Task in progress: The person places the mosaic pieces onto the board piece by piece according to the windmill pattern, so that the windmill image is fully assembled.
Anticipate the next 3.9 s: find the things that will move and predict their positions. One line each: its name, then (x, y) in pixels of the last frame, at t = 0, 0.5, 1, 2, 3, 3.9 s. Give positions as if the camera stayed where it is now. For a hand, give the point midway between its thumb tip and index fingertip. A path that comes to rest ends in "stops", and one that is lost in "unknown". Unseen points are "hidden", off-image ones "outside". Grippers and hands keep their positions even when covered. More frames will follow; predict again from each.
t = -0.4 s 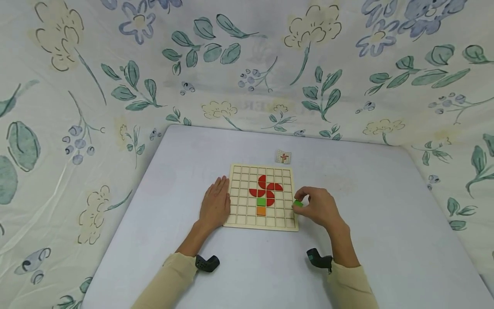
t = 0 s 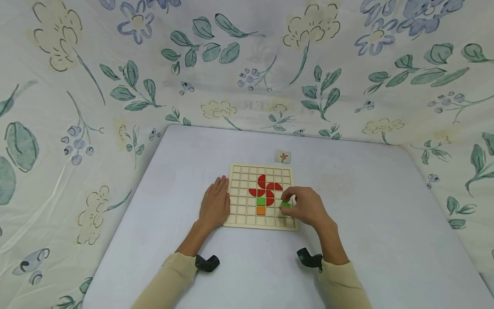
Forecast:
green square mosaic tile: (286, 205) (274, 209) (267, 215) (261, 219) stops
right hand: (277, 205) (265, 210) (258, 215) (253, 219) stops

